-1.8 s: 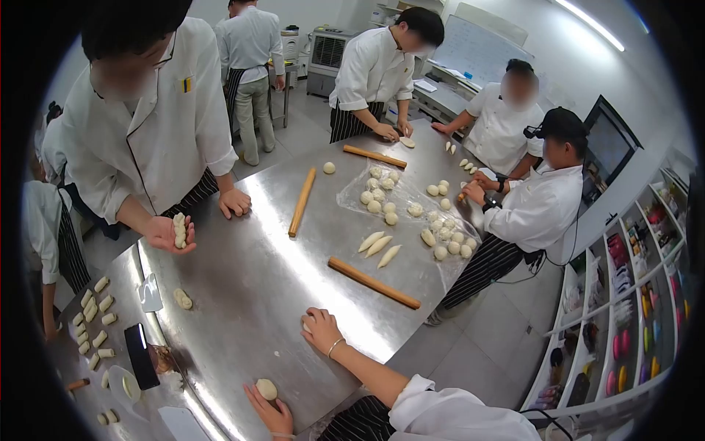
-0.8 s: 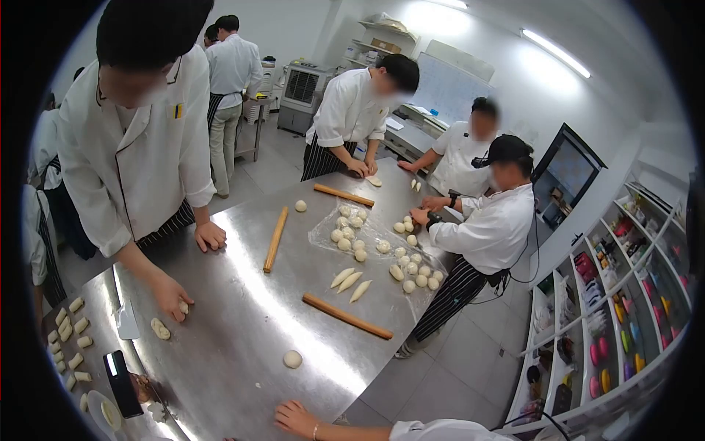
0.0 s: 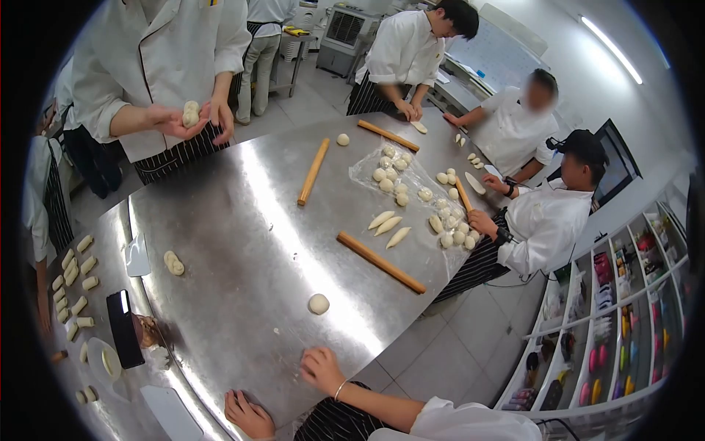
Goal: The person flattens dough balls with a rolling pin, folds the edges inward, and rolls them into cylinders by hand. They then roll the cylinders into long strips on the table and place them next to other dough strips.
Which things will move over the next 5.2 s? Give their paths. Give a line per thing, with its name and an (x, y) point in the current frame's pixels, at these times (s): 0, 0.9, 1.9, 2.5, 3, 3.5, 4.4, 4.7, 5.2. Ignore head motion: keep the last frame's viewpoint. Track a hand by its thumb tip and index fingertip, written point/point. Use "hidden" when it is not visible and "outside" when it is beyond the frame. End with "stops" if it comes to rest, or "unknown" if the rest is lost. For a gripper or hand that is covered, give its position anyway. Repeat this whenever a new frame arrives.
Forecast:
round dough ball: hidden hidden hidden (310, 366) (248, 321) stops
piece of dough: hidden hidden hidden hidden hidden hidden hidden (400, 198) (365, 311)
left hand: (249, 401)/(239, 393) (251, 406)/(239, 393) (251, 405)/(240, 391) (249, 405)/(238, 393) (250, 407)/(238, 392) (261, 398)/(251, 393) (302, 400)/(276, 395) (298, 401)/(276, 395) (258, 394)/(241, 383)
right hand: (297, 368)/(300, 363) (280, 359)/(276, 356) (287, 357)/(284, 353) (298, 371)/(294, 363) (251, 326)/(250, 309) (415, 224)/(414, 217) (414, 199)/(414, 201) (396, 198)/(404, 193) (366, 312)/(361, 306)

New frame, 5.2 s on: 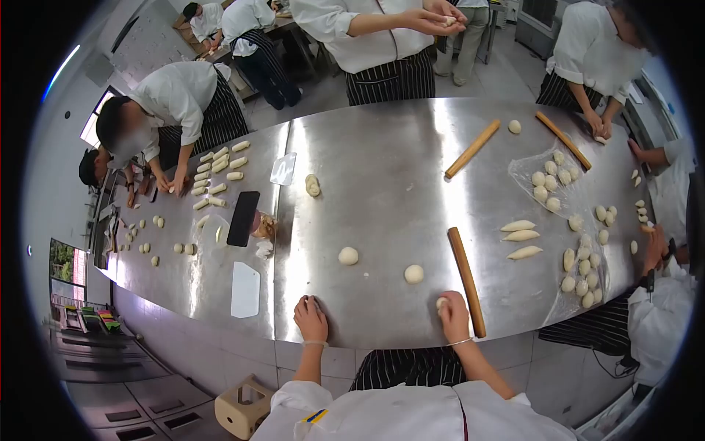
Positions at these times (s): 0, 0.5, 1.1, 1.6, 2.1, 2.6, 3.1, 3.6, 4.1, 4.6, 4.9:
round dough ball: (414, 273) (414, 273) (414, 273) (414, 273) (414, 273) (414, 273) (414, 273) (414, 273) (414, 273) (419, 269) (378, 228)
piece of dough: (443, 303) hidden hidden hidden hidden (385, 298) (405, 301) (428, 305) (452, 308) (441, 305) (428, 305)
left hand: (319, 312)/(312, 297) (313, 311)/(309, 294) (312, 311)/(309, 296) (316, 310)/(310, 294) (313, 311)/(309, 294) (314, 314)/(311, 297) (313, 309)/(311, 292) (313, 310)/(310, 293) (315, 311)/(313, 296) (421, 283)/(427, 270) (386, 239)/(385, 221)
right hand: (443, 305)/(443, 297) (369, 316)/(372, 309) (376, 299)/(379, 295) (372, 314)/(375, 310) (352, 304)/(352, 298) (378, 300)/(380, 293) (367, 324)/(367, 321) (366, 311)/(364, 305) (439, 302)/(449, 298) (438, 315)/(440, 296) (421, 314)/(431, 295)

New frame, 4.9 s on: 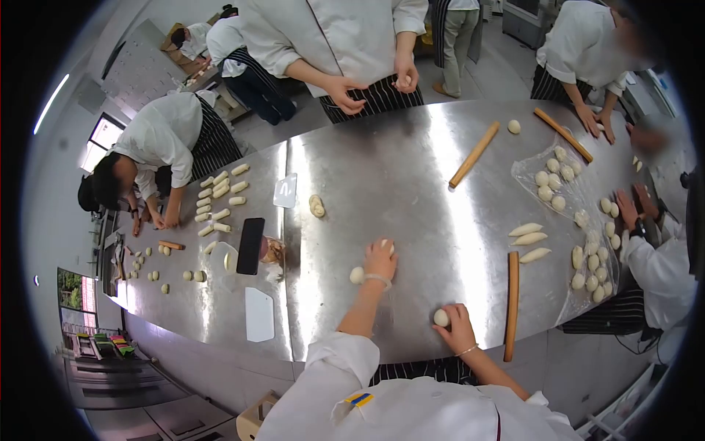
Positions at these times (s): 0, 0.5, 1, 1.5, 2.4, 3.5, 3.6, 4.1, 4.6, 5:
piece of dough: (442, 318) (440, 318) (440, 318) (440, 318) (440, 315) (439, 307) (439, 307) (439, 307) (439, 307) (439, 292)
wooden rolling pin: (512, 306) (512, 306) (512, 306) (512, 306) (512, 306) (444, 314) (444, 316) (446, 319) (441, 289) (444, 289)
left hand: (395, 256)/(393, 238) (384, 315)/(385, 299) (466, 370)/(484, 340) (460, 384)/(471, 350) outside (416, 322)/(408, 318) (414, 322)/(408, 319) (415, 316)/(405, 300) (402, 269)/(393, 250) (411, 268)/(405, 253)
right hand: (436, 327)/(444, 308) (470, 294)/(466, 288) outside/(484, 388) (451, 286)/(453, 278) (427, 289)/(437, 267) (465, 328)/(466, 315) (472, 323)/(476, 310) (485, 312)/(491, 293) (479, 259)/(482, 232) (471, 252)/(474, 246)

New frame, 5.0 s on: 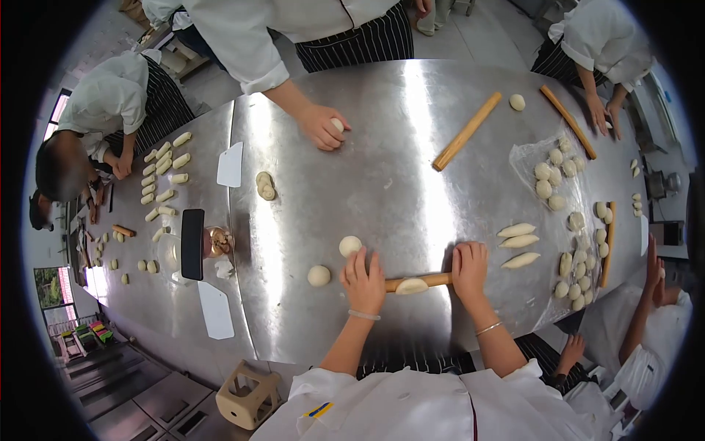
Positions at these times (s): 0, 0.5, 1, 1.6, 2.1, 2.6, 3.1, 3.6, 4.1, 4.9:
piece of dough: (411, 287) (412, 304) (410, 296) (411, 287) stops
wooden rolling pin: (416, 282) (408, 298) (422, 268) (419, 307) (421, 305) (415, 282) (409, 245) (418, 295) (411, 310) (400, 242)
left hand: (380, 270)/(374, 253) (386, 316)/(390, 303) (402, 331)/(412, 319) (375, 304)/(371, 299) (376, 298)/(367, 273) (375, 268)/(363, 238) (382, 251)/(377, 232) (380, 301)/(377, 285) (381, 312)/(377, 295) (367, 212)/(349, 190)
right hand: (454, 255)/(458, 247) (451, 304)/(450, 293) (461, 261)/(467, 273) (444, 305)/(454, 301) (449, 304)/(458, 282) (453, 266)/(458, 235) (429, 221)/(435, 209) (450, 300)/(454, 285) (446, 315)/(454, 295) (434, 198)/(438, 179)

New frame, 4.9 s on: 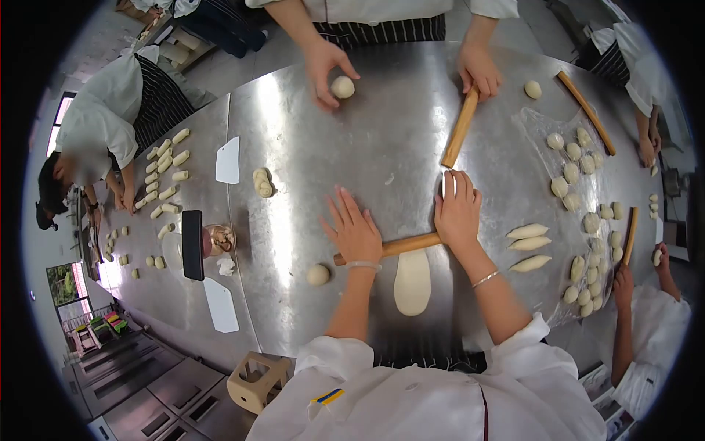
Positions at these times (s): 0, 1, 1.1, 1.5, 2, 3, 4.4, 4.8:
piece of dough: (412, 281) (412, 281) (412, 281) (414, 282) (412, 285) (403, 296) hidden hidden
wooden rolling pin: (399, 246) (483, 278) (486, 274) (480, 281) stops
left hand: (366, 211)/(345, 188) (309, 255)/(295, 239) (338, 262)/(331, 242) (404, 266)/(418, 250) (397, 272)/(407, 254) (388, 308)/(398, 298) (336, 316)/(326, 300) (336, 315)/(325, 299)
right hand: (438, 197)/(443, 175) (481, 320)/(494, 314) (486, 316)/(498, 309) (453, 278)/(448, 268) (421, 277)/(424, 250) (405, 309)/(413, 294) (362, 324)/(369, 321) (400, 306)/(409, 305)

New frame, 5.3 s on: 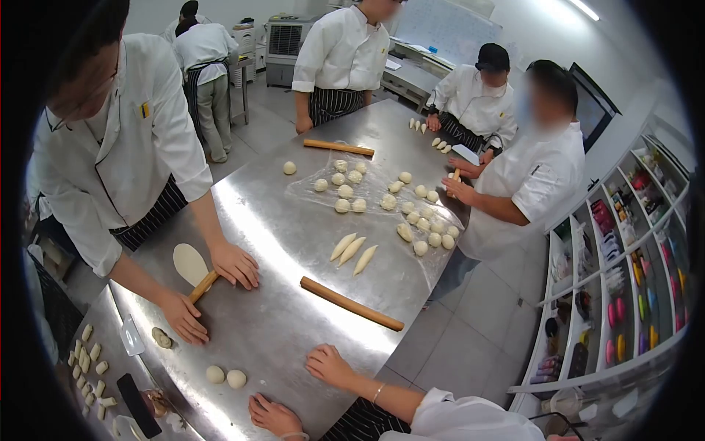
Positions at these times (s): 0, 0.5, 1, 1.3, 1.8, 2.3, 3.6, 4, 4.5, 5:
piece of dough: hidden hidden hidden hidden hidden hidden hidden hidden (317, 368) (302, 364)
right hand: (304, 368)/(305, 362) (310, 350)/(315, 346) (315, 363)/(318, 358) (276, 358)/(280, 352) (277, 355)/(280, 349) (272, 376)/(278, 368) (294, 391)/(296, 389) (292, 376)/(291, 372) (315, 370)/(312, 364) (305, 364)/(295, 353)

